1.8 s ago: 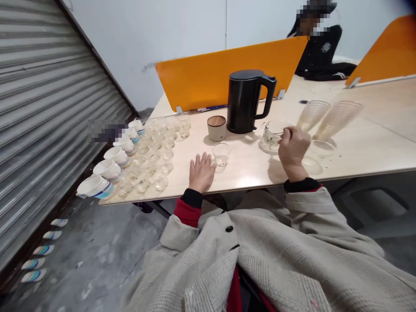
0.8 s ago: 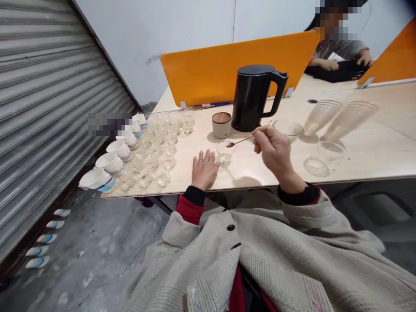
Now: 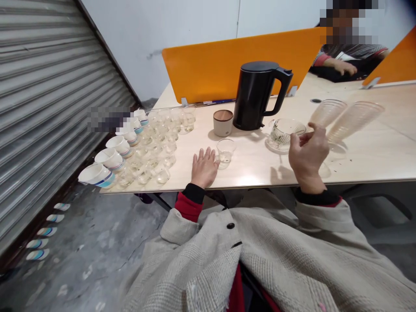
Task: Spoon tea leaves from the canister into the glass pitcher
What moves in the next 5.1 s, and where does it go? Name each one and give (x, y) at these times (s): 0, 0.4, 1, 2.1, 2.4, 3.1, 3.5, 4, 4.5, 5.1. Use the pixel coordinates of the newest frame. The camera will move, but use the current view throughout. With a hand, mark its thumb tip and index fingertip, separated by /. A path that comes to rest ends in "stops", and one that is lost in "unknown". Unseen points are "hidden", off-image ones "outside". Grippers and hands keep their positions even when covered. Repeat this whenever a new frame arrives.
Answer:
clear plastic cup: (226, 152) (226, 152) (226, 152) (187, 133) stops
clear plastic cup: (334, 156) (334, 156) (334, 156) (334, 156) (334, 156) (334, 156) (328, 158) (244, 151) (220, 147) (221, 147)
right hand: (290, 136)/(300, 124) (233, 163)/(239, 150) (232, 163)/(238, 149) (186, 134)/(192, 133) (185, 136)/(191, 134) (337, 141)/(337, 141) (330, 155)/(325, 159) (248, 151)/(245, 156) (226, 147)/(221, 148) (249, 153)/(244, 148)

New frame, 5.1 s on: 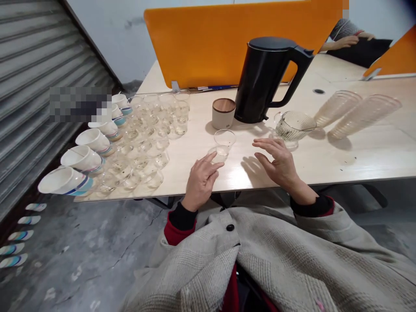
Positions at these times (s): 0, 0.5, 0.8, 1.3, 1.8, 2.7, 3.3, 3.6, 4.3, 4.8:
long gold spoon: (303, 130) (303, 130) (303, 130) (303, 130) (303, 130) (303, 130) (303, 130) (303, 130) (342, 128) (249, 169)
beige ceramic tea canister: (223, 116) (223, 116) (223, 116) (222, 117) (266, 134) (221, 170) (230, 170) (229, 170) (231, 172) (230, 174)
round wooden lid: (224, 105) (224, 105) (224, 105) (222, 105) (280, 124) (231, 157) (269, 155) (276, 154) stops
left hand: (217, 170)/(224, 165) (224, 138)/(225, 141) (220, 139)/(226, 132) (207, 154)/(206, 144) (210, 170)/(199, 151) (236, 181)/(217, 155) (243, 181)/(220, 156) (243, 181)/(220, 156) (244, 184)/(220, 157) (246, 185)/(221, 158)
right hand: (256, 152)/(250, 146) (258, 144)/(252, 139) (245, 110)/(242, 105) (210, 110)/(216, 99) (260, 138)/(273, 102) (220, 164)/(221, 142) (259, 158)/(266, 143) (273, 154)/(284, 137) (308, 167)/(296, 142) (257, 171)/(246, 174)

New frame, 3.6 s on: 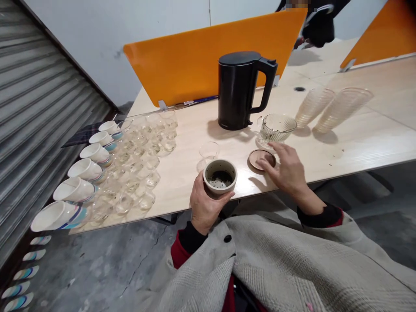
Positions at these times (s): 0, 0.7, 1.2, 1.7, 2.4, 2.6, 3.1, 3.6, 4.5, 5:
long gold spoon: (283, 131) (313, 129) (230, 180) (226, 181) (238, 158) (236, 161) (231, 166) (226, 148) (292, 126) (284, 132)
beige ceramic tea canister: (220, 180) (221, 182) (220, 183) (219, 181) (219, 181) (220, 180) (220, 180) (219, 180) (224, 187) (227, 187)
left hand: (233, 191)/(207, 169) (234, 194)/(206, 170) (235, 195)/(207, 171) (234, 195)/(207, 171) (233, 192)/(205, 170) (233, 193)/(206, 171) (234, 192)/(205, 171) (232, 191)/(204, 171) (237, 199)/(209, 175) (242, 201)/(213, 176)
right hand: (259, 159)/(267, 142) (291, 170)/(275, 147) (237, 183)/(227, 188) (230, 182)/(222, 187) (245, 150)/(244, 153) (241, 154)/(240, 158) (237, 156)/(237, 162) (233, 144)/(231, 146) (298, 124)/(295, 123) (291, 149)/(302, 135)

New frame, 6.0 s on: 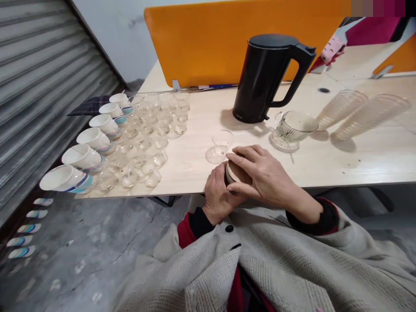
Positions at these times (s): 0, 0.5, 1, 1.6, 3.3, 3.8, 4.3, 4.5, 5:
beige ceramic tea canister: (232, 178) (232, 176) (254, 161) (219, 110) (217, 116) stops
round wooden lid: (239, 172) (237, 172) (266, 153) (223, 99) (218, 103) stops
black electric kettle: (261, 79) (261, 79) (261, 79) (261, 79) hidden hidden hidden (283, 116) (300, 148)
left hand: (252, 188)/(229, 161) (249, 187)/(229, 160) (235, 183)/(225, 163) (218, 172)/(214, 163) (217, 172)/(215, 164) (219, 174)/(218, 160) (219, 174)/(216, 161) (220, 174)/(217, 162) (273, 185)/(256, 149)
right hand: (225, 188)/(225, 155) (223, 190)/(223, 155) (249, 167)/(253, 132) (215, 112)/(216, 91) unknown

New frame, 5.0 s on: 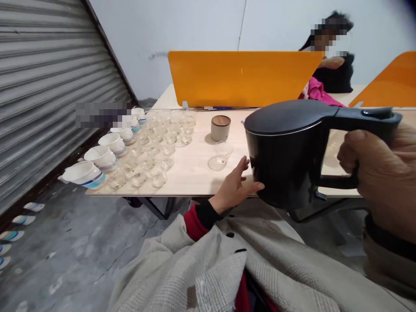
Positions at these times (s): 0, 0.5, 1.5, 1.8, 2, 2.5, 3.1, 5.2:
black electric kettle: (287, 156) (283, 161) (280, 157) (279, 157) (279, 157) (278, 156) (275, 148) (251, 106)
left hand: (265, 186)/(252, 157) (278, 182)/(265, 165) (271, 174)/(264, 163) (271, 174)/(264, 165) (270, 173)/(265, 165) (269, 173)/(266, 166) (265, 170)/(255, 155) (209, 165)/(208, 157)
right hand: (344, 137)/(347, 155) (304, 119)/(322, 133) (273, 115)/(284, 122) (267, 115)/(281, 121) (264, 117)/(279, 119) (266, 114)/(275, 119) (318, 106)/(327, 127) unknown

